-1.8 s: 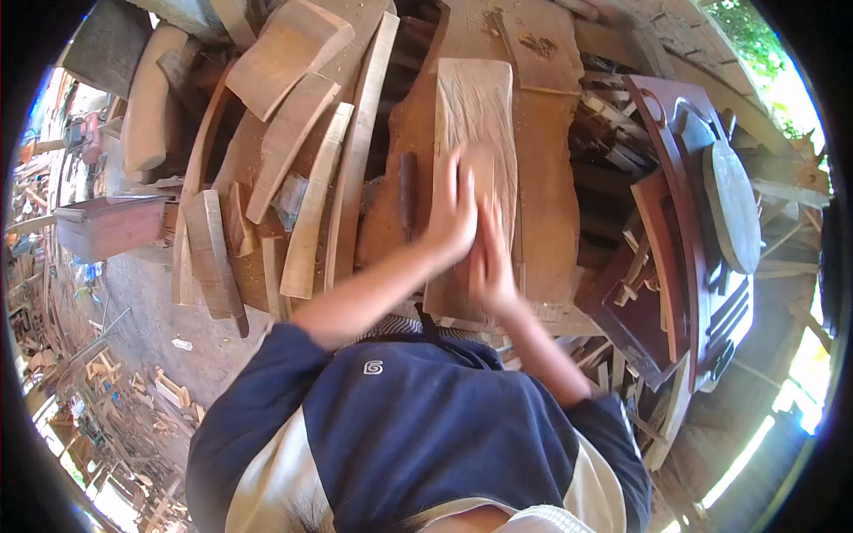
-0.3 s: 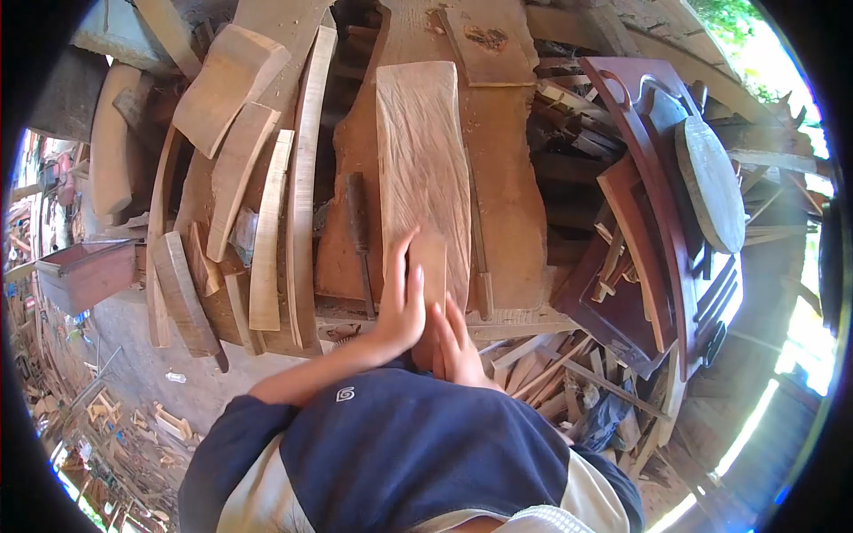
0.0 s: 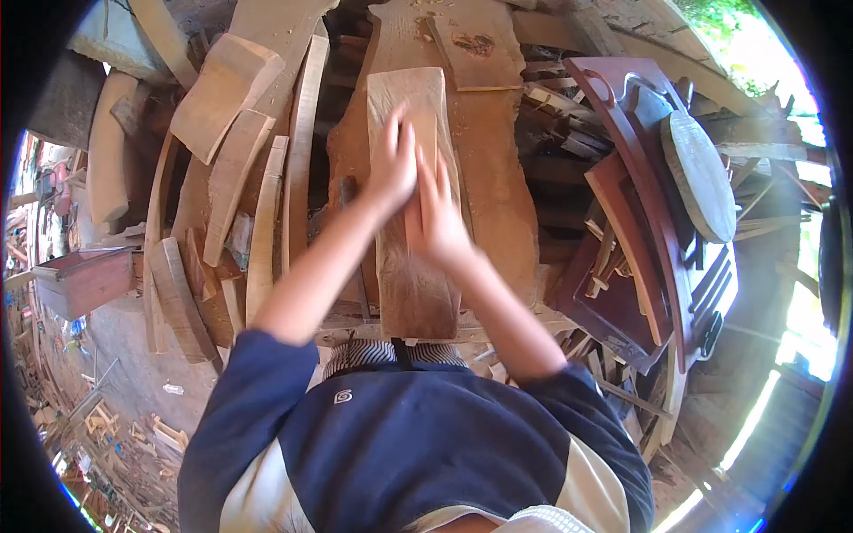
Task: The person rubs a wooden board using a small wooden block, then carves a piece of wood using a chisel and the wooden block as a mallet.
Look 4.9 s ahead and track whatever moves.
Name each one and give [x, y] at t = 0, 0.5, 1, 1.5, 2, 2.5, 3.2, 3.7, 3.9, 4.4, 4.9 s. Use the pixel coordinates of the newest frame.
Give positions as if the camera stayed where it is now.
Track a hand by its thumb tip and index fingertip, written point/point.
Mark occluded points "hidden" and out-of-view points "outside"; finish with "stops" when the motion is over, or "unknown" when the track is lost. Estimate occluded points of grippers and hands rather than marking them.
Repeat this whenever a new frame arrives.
small rounded wooden block: [420, 149] [428, 223] [431, 84] [415, 280] [421, 82] [432, 241] [426, 281] [420, 112] [421, 268] [409, 90] [424, 301]
left hand: [409, 127]/[405, 102] [416, 197]/[418, 165] [418, 68]/[422, 52] [404, 271]/[400, 234] [405, 67]/[405, 50] [419, 218]/[416, 182] [415, 272]/[408, 234] [410, 93]/[408, 68] [408, 249]/[401, 213] [399, 79]/[395, 58] [410, 293]/[403, 257]
right hand: [416, 204]/[422, 156] [409, 292]/[424, 225] [406, 155]/[434, 90] [417, 354]/[427, 292] [402, 152]/[428, 87] [419, 314]/[433, 247] [413, 358]/[428, 298] [399, 187]/[423, 117] [407, 339]/[420, 278] [385, 166]/[401, 104] [407, 363]/[419, 313]

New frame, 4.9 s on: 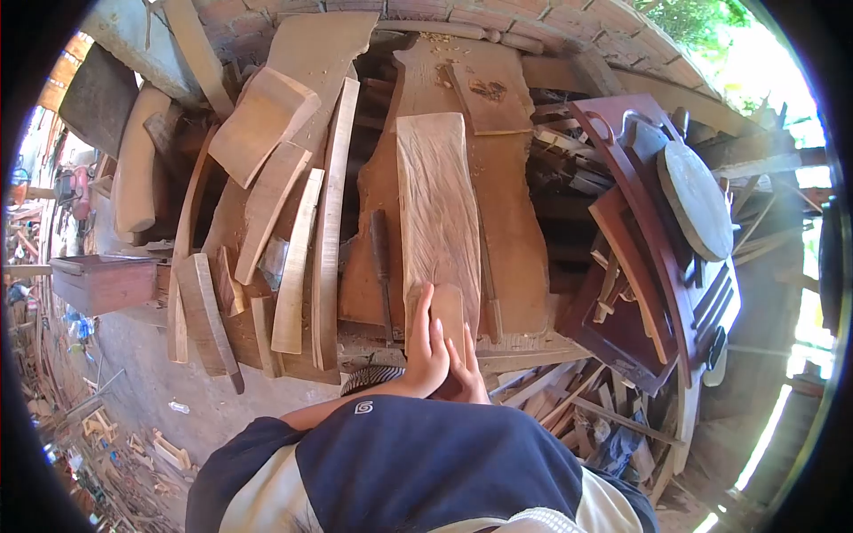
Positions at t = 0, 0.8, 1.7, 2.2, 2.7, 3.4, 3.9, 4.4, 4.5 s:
small rounded wooden block: [448, 320] [447, 317] [445, 300] [440, 150] [476, 326] [534, 296] [528, 272] [526, 290] [526, 290]
left hand: [435, 312]/[430, 280] [434, 309]/[428, 279] [431, 293]/[422, 260] [427, 135]/[422, 116] [445, 328]/[434, 296] [444, 350]/[440, 317] [441, 360]/[438, 329] [423, 374]/[423, 361] [364, 365]/[362, 357]
right hand: [429, 378]/[444, 330] [438, 379]/[449, 330] [432, 364]/[434, 304] [430, 213]/[436, 157] [486, 388]/[490, 333] [515, 341]/[530, 303] [505, 322]/[504, 297] [481, 356]/[483, 326] [480, 352]/[481, 319]

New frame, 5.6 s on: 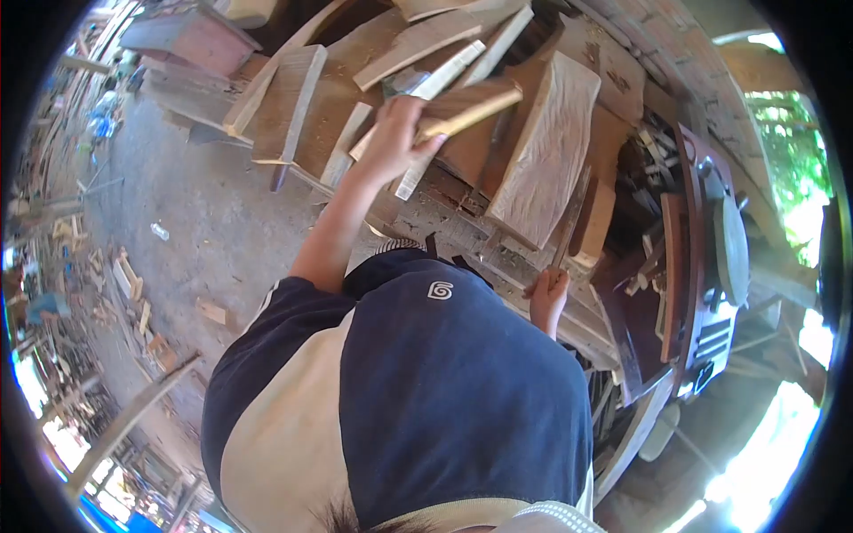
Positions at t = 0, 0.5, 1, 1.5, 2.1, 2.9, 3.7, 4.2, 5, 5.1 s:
long pale curved wood strip: [437, 81] [437, 81] [437, 81] [438, 85] [442, 85] [578, 181] [551, 161] [553, 161] [540, 153] [531, 147]
long thin metal file: [569, 229] [617, 260] [590, 234] [597, 237] [606, 250] [616, 263] [611, 246] [615, 227] [600, 259] [617, 273]
short brown wedge-shaped offcut: [464, 109] [540, 170] [478, 105] [370, 89] stops
left hand: [439, 136]/[422, 103] [516, 181]/[512, 131] [464, 129]/[441, 111] [426, 114]/[401, 100] [409, 90]/[434, 95] [549, 182]/[566, 171] [609, 202]/[596, 193] [610, 199]/[593, 194] stops
right hand: [546, 273]/[551, 270] [563, 296]/[573, 293] [549, 286]/[559, 282] [558, 289]/[568, 285] [569, 291]/[576, 287] [578, 303]/[586, 302] [583, 299]/[603, 280] [595, 270]/[612, 251] [576, 306]/[577, 306] [582, 316]/[579, 316]

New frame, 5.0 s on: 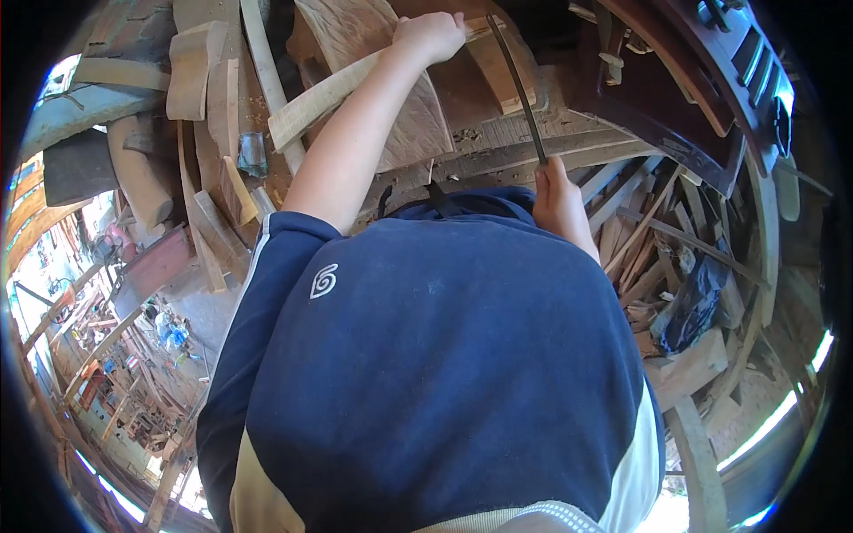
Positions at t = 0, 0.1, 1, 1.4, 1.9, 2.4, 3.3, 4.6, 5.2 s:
long pale curved wood strip: [363, 73] [349, 82] [371, 99] [380, 164] [385, 183] [403, 174] [276, 278] [310, 124] [303, 127]
wooden-handled chisel: [326, 103] [326, 103] [326, 103] [326, 103] [326, 103] [326, 103] [324, 103] [404, 17] [356, 34]
long thin metal file: [521, 93] [554, 89] [471, 93] [453, 123] stops
left hand: [462, 17]/[445, 32] [467, 18]/[448, 33] [344, 129]/[347, 93] [359, 199]/[351, 150] [381, 214]/[372, 163] [385, 167]/[399, 156] [228, 319]/[240, 274] [369, 59]/[359, 60] [366, 59]/[358, 64]
right hand: [541, 170]/[546, 166] [555, 177]/[556, 176] [479, 120]/[490, 94] [437, 148]/[394, 109] [415, 219]/[363, 159] [396, 203]/[328, 159] [306, 103]/[304, 66] outside outside

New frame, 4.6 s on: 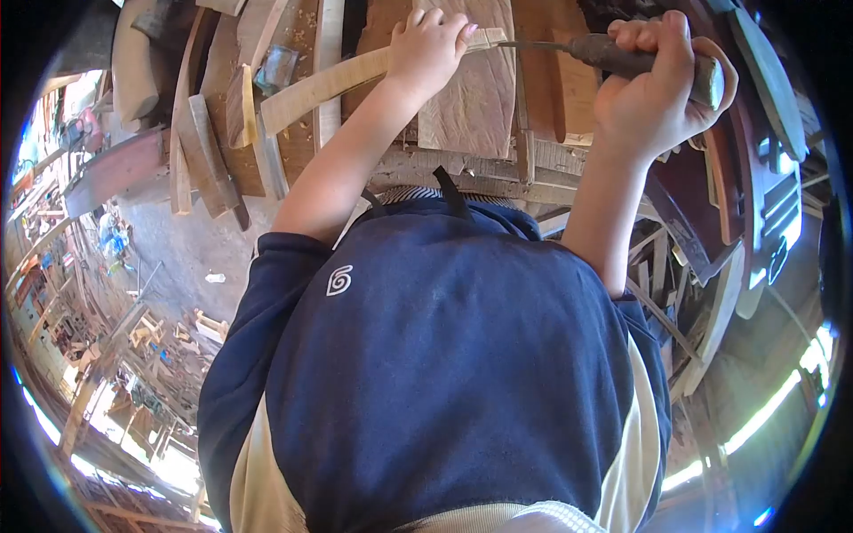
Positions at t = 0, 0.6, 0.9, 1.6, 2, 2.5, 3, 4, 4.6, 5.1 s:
small rounded wooden block: [576, 101] [576, 101] [576, 101] [576, 101] [564, 105] [759, 144] [813, 338] [696, 152] [769, 434] [765, 461]
long pale curved wood strip: [371, 67] [357, 67] [355, 68] [349, 77] stops
wooden-handled chisel: [616, 56] [555, 31] [555, 44] [618, 52] [632, 72] [626, 59] [625, 76] [624, 63] [632, 76] [636, 78]
left hand: [473, 31]/[458, 27] [471, 31]/[456, 30] [472, 32]/[457, 30] [635, 101]/[669, 40] [645, 117]/[645, 84] [636, 109]/[636, 87] [631, 128]/[629, 103] [633, 111]/[647, 77] [629, 120]/[632, 98] [637, 119]/[640, 99]
right hand: [672, 19]/[691, 34] outside [577, 2]/[614, 11] [597, 48]/[637, 16] [557, 106]/[594, 80] [724, 196]/[727, 167] [791, 356]/[810, 270] [737, 215]/[676, 150] [686, 376]/[766, 256] [711, 354]/[789, 274]

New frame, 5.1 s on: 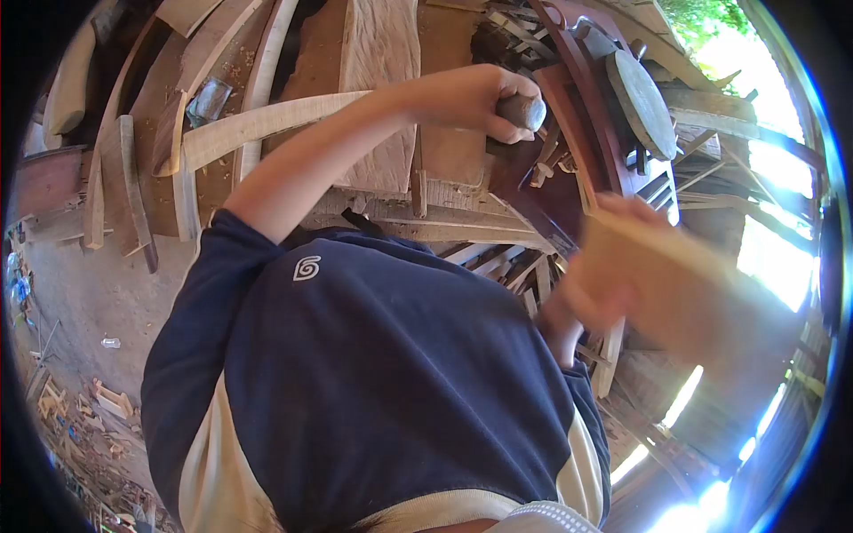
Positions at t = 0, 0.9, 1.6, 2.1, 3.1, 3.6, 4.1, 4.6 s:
small rounded wooden block: [686, 293] [711, 245] [537, 165] [500, 183] [492, 194] [486, 193] [493, 178] [508, 164]
wooden-handled chisel: [520, 112] [492, 83] [335, 71] [350, 51] [409, 50] [411, 53] [441, 30] hidden
left hand: [519, 140]/[521, 127] [504, 114]/[502, 104] [305, 29]/[297, 38] [374, 43]/[364, 46] [442, 63]/[432, 63] [442, 65]/[433, 65] [467, 51]/[460, 50] [362, 73]/[336, 61]
right hand: [602, 250]/[641, 195] [689, 262]/[692, 190] [520, 190]/[535, 180] [491, 206]/[501, 196] [484, 221]/[494, 217] [480, 220]/[493, 212] [487, 210]/[504, 197] [499, 193]/[515, 178]

